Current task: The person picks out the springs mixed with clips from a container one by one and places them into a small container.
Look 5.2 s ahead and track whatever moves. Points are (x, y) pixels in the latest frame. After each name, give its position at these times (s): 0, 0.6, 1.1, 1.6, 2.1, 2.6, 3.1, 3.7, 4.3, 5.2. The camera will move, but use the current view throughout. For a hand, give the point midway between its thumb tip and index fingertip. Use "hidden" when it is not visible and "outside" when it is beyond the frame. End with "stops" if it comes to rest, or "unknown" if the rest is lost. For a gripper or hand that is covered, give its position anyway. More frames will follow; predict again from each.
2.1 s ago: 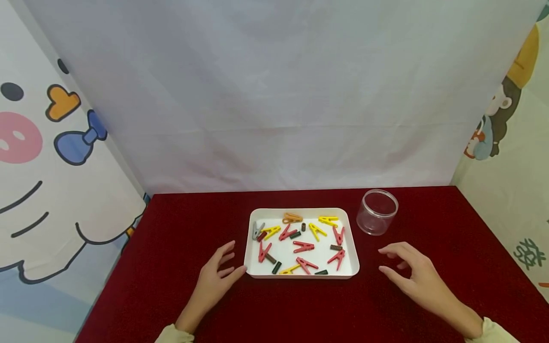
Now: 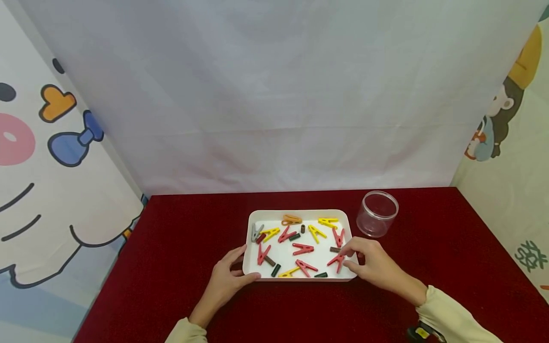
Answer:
dark green spring: (321, 275) (321, 275) (321, 275) (321, 275) (319, 275) (319, 270) (322, 265) (328, 260) (335, 254) (342, 245)
right hand: (334, 254) (326, 257) (321, 263) (318, 269) (318, 269) (317, 266) (320, 260) (325, 256) (329, 252) (338, 243)

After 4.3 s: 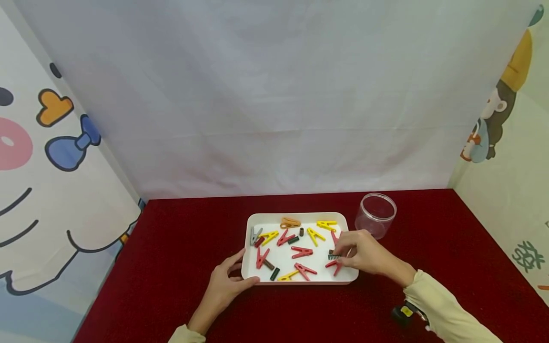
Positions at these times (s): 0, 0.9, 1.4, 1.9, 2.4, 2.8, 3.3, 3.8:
dark green spring: (334, 256) (341, 248) (346, 242) (348, 238) (354, 231) (358, 227) (362, 222) (366, 218)
right hand: (328, 255) (337, 245) (340, 239) (343, 235) (349, 229) (353, 226) (357, 221) (361, 218)

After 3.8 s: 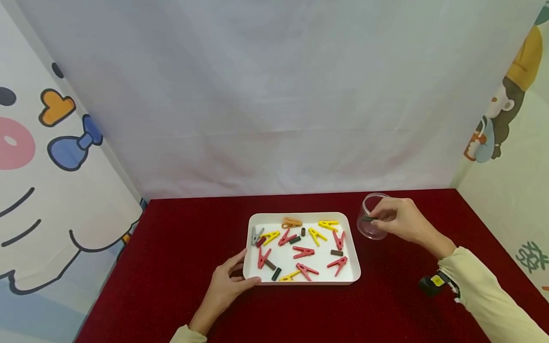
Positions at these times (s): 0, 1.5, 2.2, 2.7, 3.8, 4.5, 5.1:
dark green spring: (368, 218) (377, 209) (376, 210) (378, 210) hidden hidden hidden
right hand: (363, 218) (371, 208) (371, 207) (370, 206) (366, 209) (360, 214) (354, 221)

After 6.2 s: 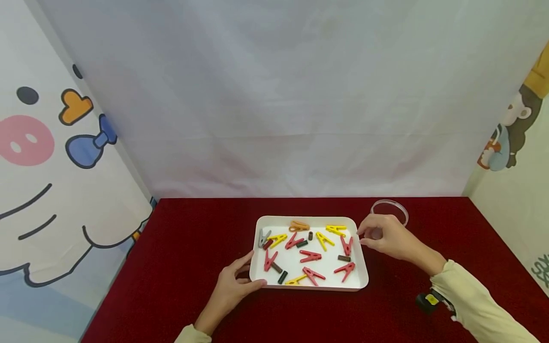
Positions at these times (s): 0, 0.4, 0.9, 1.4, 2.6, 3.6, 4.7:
right hand: (351, 235) (347, 239) (345, 244) (343, 248) (337, 253) (336, 254) (339, 248)

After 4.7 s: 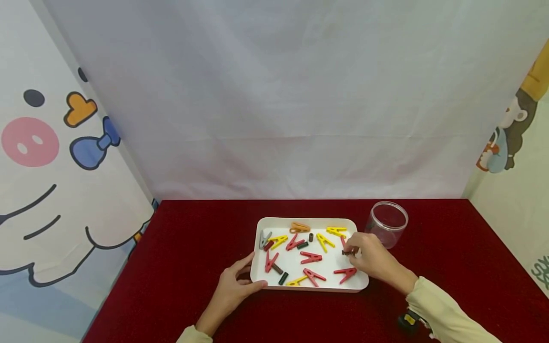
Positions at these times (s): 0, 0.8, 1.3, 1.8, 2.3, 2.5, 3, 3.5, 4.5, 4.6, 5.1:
brown spring: (347, 252) (354, 249) (358, 245) (363, 240) (371, 233) (375, 231) (381, 225) (384, 221) (390, 221) stops
right hand: (340, 250) (345, 246) (350, 243) (356, 238) (363, 232) (367, 229) (373, 224) (376, 221) (380, 217) stops

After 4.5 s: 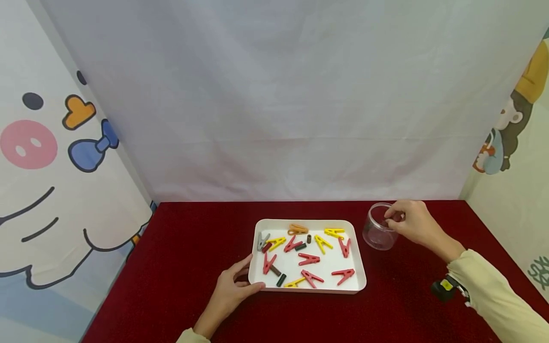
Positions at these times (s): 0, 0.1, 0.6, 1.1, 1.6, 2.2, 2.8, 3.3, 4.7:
right hand: (377, 218) (378, 218) (377, 218) (376, 215) (367, 217) (357, 218) (347, 222) (338, 225) (316, 231)

